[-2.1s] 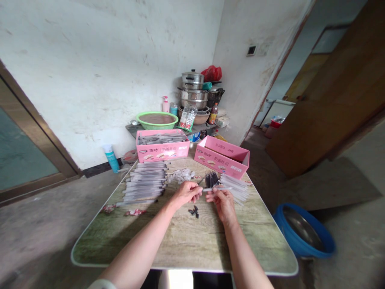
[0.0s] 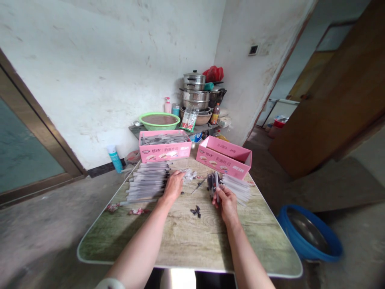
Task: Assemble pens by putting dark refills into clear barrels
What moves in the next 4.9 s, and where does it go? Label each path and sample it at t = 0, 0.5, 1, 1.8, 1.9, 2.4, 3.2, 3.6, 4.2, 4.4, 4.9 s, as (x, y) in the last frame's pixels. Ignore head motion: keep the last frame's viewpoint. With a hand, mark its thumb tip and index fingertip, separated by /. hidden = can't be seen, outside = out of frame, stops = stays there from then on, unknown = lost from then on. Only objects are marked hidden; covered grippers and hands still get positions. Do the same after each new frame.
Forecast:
clear pen barrel: (217, 185) (216, 186) (215, 185) (202, 189) (202, 189) (200, 189) (149, 167) (141, 169) hidden hidden hidden
left hand: (183, 180)/(188, 175) (190, 182)/(195, 177) (191, 183)/(195, 183) (196, 180)/(196, 178) (196, 179)/(196, 179) (198, 180)/(199, 181) (154, 162)/(152, 158) (136, 168)/(135, 167) (158, 172)/(161, 168) (161, 171)/(163, 169) (170, 171)/(172, 166)
right hand: (218, 187)/(216, 187) (216, 187)/(214, 187) (216, 188)/(213, 187) (207, 194)/(204, 197) (207, 195)/(204, 198) (206, 194)/(204, 200) (210, 190)/(207, 195) (210, 190)/(207, 196) (232, 193)/(231, 192) (231, 197)/(231, 197) (227, 189)/(227, 191)

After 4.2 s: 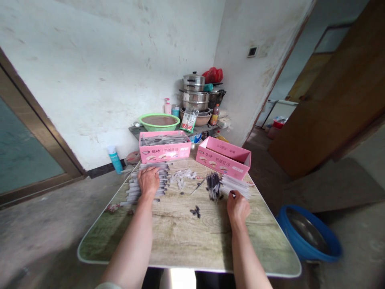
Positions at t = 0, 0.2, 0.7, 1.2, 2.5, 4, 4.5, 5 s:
clear pen barrel: hidden hidden (226, 186) (222, 191) (217, 190) (217, 190) stops
dark pen refill: (198, 186) (198, 186) (198, 186) (198, 186) (204, 192) hidden hidden hidden
left hand: (158, 173)/(161, 169) (160, 172)/(163, 170) (170, 172)/(172, 167) (195, 193)/(194, 193) (201, 194)/(205, 193) (198, 187)/(198, 186) (201, 189)/(199, 188) (201, 190)/(199, 189)
right hand: (231, 193)/(230, 193) (231, 197)/(230, 197) (226, 189)/(227, 192) (225, 186)/(224, 192) (221, 188)/(222, 189) (217, 190)/(218, 189) stops

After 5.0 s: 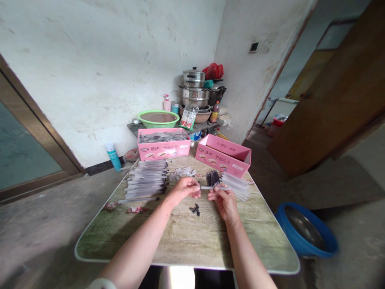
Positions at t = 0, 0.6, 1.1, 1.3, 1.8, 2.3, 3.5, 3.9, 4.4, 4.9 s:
clear pen barrel: (214, 188) (215, 188) (215, 188) (215, 187) (215, 188) (220, 189) (202, 191) (201, 191) (202, 190) (204, 189)
left hand: (201, 188)/(199, 187) (203, 190)/(199, 187) (203, 189)/(199, 190) (201, 183)/(199, 192) (204, 188)/(200, 193) (177, 174)/(179, 173) (194, 179)/(193, 176) (197, 183)/(198, 180) (201, 181)/(202, 181) (202, 181)/(205, 180)
right hand: (215, 188)/(217, 187) (215, 187)/(216, 187) (216, 186)/(217, 187) (216, 186)/(216, 187) (216, 186)/(215, 187) (220, 185)/(219, 188) (203, 194)/(199, 197) (203, 194)/(201, 201) (206, 193)/(203, 201) (208, 191)/(203, 197)

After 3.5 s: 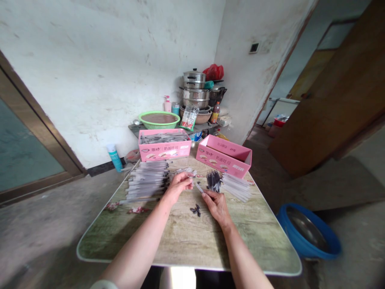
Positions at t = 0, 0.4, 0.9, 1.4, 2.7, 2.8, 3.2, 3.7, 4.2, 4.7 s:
clear pen barrel: (203, 192) (202, 191) (202, 190) (204, 189) (137, 164) (137, 164) hidden hidden hidden hidden
left hand: (194, 180)/(193, 177) (198, 183)/(198, 180) (201, 181)/(203, 182) (203, 182)/(206, 181) (139, 167)/(134, 161) (139, 167)/(135, 159) (154, 166)/(154, 158) (169, 169)/(172, 164) (171, 171)/(177, 167) (172, 172)/(179, 168)
right hand: (204, 194)/(200, 197) (204, 194)/(201, 201) (206, 193)/(204, 202) (209, 192)/(204, 197) (227, 188)/(225, 187) (236, 192)/(236, 190) (230, 196)/(231, 198) (227, 190)/(229, 193) (223, 182)/(221, 181) (214, 184)/(210, 184)

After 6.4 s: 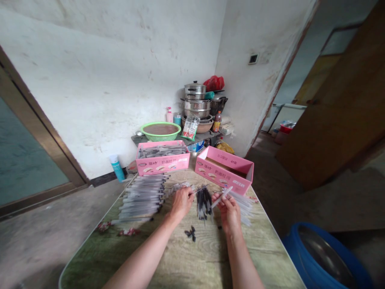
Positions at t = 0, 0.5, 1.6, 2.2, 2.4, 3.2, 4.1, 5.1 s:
clear pen barrel: (222, 197) (231, 197) (210, 201) (220, 199) (218, 198) (209, 201) stops
dark pen refill: (195, 193) (193, 199) (200, 204) hidden hidden hidden hidden hidden
small black pen tip: hidden hidden hidden (194, 230) (194, 224) (193, 199) stops
left hand: (192, 194)/(193, 198) (191, 202)/(191, 204) (199, 206)/(196, 202) (193, 231)/(201, 233) (194, 226)/(199, 230) (193, 199)/(192, 197) (193, 199)/(192, 198) (191, 196)/(191, 200)
right hand: (223, 196)/(222, 196) (232, 197)/(235, 200) (211, 201)/(213, 201) (222, 200)/(222, 199) (221, 200)/(222, 199) (211, 202)/(213, 200) (209, 202)/(211, 201) (210, 200)/(211, 202)

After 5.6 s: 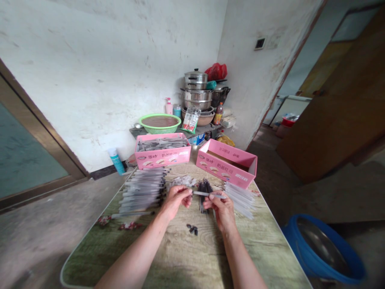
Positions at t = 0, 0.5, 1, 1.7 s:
clear pen barrel: (209, 194) (210, 196) (208, 196) (212, 204)
right hand: (211, 195)/(212, 195) (213, 193)/(214, 201) (214, 194)/(214, 201) (214, 204)/(214, 204)

